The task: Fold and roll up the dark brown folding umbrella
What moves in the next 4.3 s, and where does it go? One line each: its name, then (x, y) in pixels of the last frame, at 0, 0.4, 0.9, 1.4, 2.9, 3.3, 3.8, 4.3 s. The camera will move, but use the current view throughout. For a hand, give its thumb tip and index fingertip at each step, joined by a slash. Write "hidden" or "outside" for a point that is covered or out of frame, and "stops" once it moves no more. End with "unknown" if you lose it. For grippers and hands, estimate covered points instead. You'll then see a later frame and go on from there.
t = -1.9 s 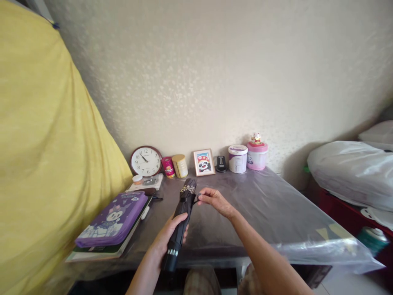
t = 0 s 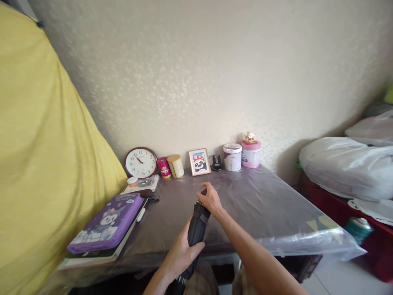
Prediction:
dark brown folding umbrella: (195, 234) (191, 231) (201, 230) (202, 225) (188, 245) (192, 241) (194, 224) (189, 216)
left hand: (202, 243)/(198, 218) (195, 228)/(195, 233) (212, 236)/(206, 234) (210, 235)/(204, 231) (196, 267)/(191, 245) (200, 276)/(185, 241) (196, 251)/(186, 230) (190, 239)/(182, 224)
right hand: (198, 194)/(200, 186) (198, 185)/(199, 187) (199, 189)/(204, 187) (200, 190)/(205, 187) (193, 221)/(197, 211) (196, 220)/(202, 213) (199, 210)/(203, 209) (195, 204)/(199, 207)

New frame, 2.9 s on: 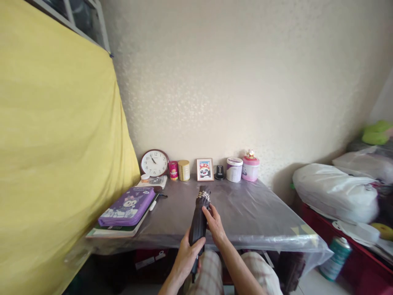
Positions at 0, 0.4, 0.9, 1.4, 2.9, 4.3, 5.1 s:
dark brown folding umbrella: (199, 224) (201, 222) (202, 212) (197, 208) (208, 212) (202, 206) (209, 218)
left hand: (206, 235)/(200, 225) (207, 243)/(196, 223) (203, 231)/(194, 218) (198, 224)/(191, 213) (203, 236)/(198, 214) (196, 219)/(197, 232) (201, 240)/(196, 218)
right hand: (204, 206)/(205, 203) (206, 207)/(209, 205) (208, 202)/(209, 204) (203, 198)/(206, 202) (216, 203)/(214, 210) (218, 199)/(213, 202) (215, 204)/(215, 204)

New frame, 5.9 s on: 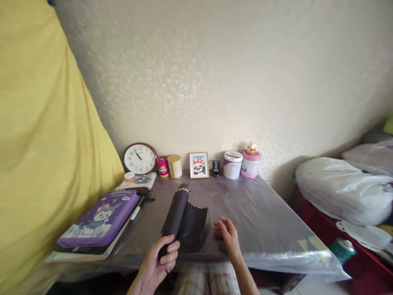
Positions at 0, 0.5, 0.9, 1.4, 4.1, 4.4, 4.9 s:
dark brown folding umbrella: (180, 218) (190, 227) (187, 231) (190, 230) (216, 231) (208, 226) (202, 226)
left hand: (172, 237)/(167, 250) (180, 239)/(175, 252) (170, 256)/(163, 226) (161, 261)/(180, 233) (196, 248)/(194, 240) (191, 244)/(186, 248) (184, 245)/(182, 240)

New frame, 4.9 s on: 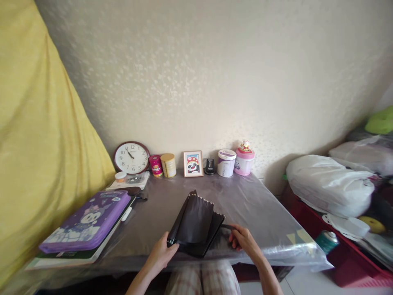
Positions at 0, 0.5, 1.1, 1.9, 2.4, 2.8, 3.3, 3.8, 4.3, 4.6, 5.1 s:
dark brown folding umbrella: (195, 224) (195, 228) (194, 227) (194, 228) (189, 222) (186, 221) (185, 225) (186, 224) stops
left hand: (177, 243)/(175, 239) (170, 240)/(171, 234) (170, 240)/(174, 222) (173, 241)/(173, 224) (172, 229)/(173, 232) (170, 227)/(172, 235) (169, 226)/(170, 234) (166, 226)/(165, 227) (167, 226)/(168, 233) stops
right hand: (230, 230)/(226, 231) (233, 240)/(229, 238) (222, 220)/(214, 210) (206, 197)/(203, 196) (189, 184)/(186, 184) (183, 185)/(179, 185) (181, 199)/(176, 196) (191, 205)/(188, 205) (203, 249)/(194, 237) (206, 242)/(196, 237) (207, 237)/(201, 239)

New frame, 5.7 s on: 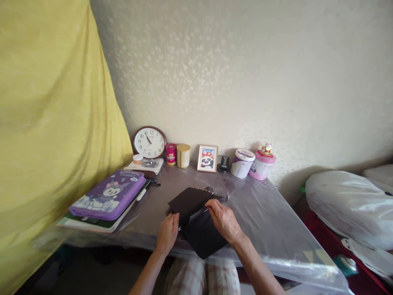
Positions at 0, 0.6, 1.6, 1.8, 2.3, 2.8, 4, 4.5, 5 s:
right hand: (210, 208)/(205, 207) (191, 189)/(187, 188) (184, 192)/(182, 189) (185, 199)/(185, 201) (201, 198)/(197, 199) (231, 217)/(227, 214) (231, 228)/(228, 225) (234, 223)/(232, 223) (231, 209)/(229, 209)

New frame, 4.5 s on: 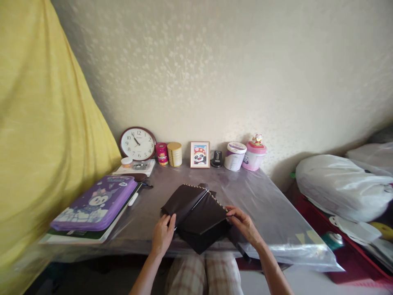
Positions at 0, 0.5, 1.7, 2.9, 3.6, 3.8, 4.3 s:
left hand: (174, 216)/(175, 220) (174, 215)/(176, 221) (171, 216)/(176, 220) (176, 216)/(177, 215) (170, 216)/(173, 208) (171, 217)/(176, 211) (172, 216)/(176, 213)
right hand: (229, 216)/(227, 216) (225, 203)/(223, 203) (191, 181)/(188, 180) (181, 197)/(181, 200) (211, 203)/(206, 203) (220, 216)/(216, 213) (213, 241)/(207, 232)

